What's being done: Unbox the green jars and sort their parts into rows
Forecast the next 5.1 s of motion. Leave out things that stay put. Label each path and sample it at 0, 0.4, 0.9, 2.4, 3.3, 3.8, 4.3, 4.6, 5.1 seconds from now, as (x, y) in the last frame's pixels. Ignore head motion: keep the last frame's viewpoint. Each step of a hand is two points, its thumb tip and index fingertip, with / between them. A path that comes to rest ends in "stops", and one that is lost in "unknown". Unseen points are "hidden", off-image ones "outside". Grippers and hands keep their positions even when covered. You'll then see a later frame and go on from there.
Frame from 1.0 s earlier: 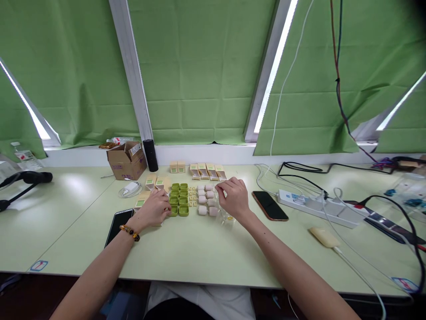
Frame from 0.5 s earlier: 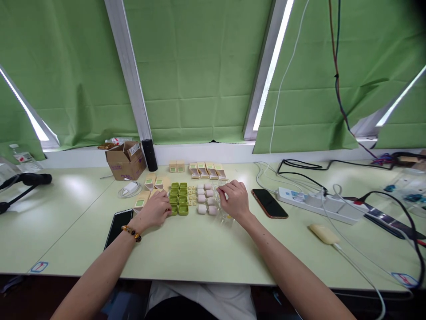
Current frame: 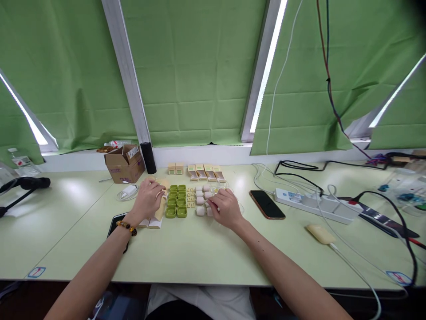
small tan carton with green label: (179, 169) (179, 169) (182, 170) (200, 202) (186, 194) (190, 199) (190, 200) stops
left hand: (162, 191)/(166, 191) (172, 174)/(175, 168) (181, 173)/(180, 163) (186, 190)/(191, 191) (191, 200)/(180, 188) (181, 206)/(187, 199) (185, 206)/(191, 200) (184, 206)/(188, 197) (184, 207)/(189, 197)
right hand: (210, 199)/(211, 205) (187, 245)/(194, 244) (187, 246)/(194, 244) (200, 211)/(205, 189) (207, 200)/(208, 184) (196, 208)/(203, 189) (198, 209)/(204, 194) (204, 205)/(208, 192) (204, 204)/(205, 191)

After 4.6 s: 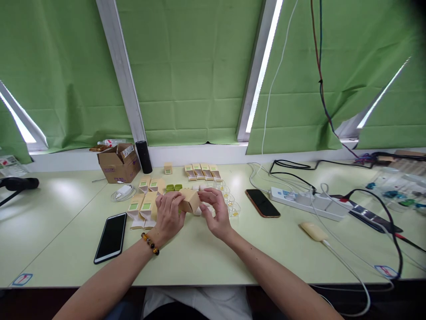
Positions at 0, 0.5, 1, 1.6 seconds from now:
left hand: (181, 207)/(185, 197) (181, 207)/(186, 197) (187, 208)/(187, 197) (184, 207)/(186, 188)
right hand: (201, 204)/(204, 192) (201, 204)/(202, 190) (214, 190)/(214, 184) (208, 200)/(195, 201)

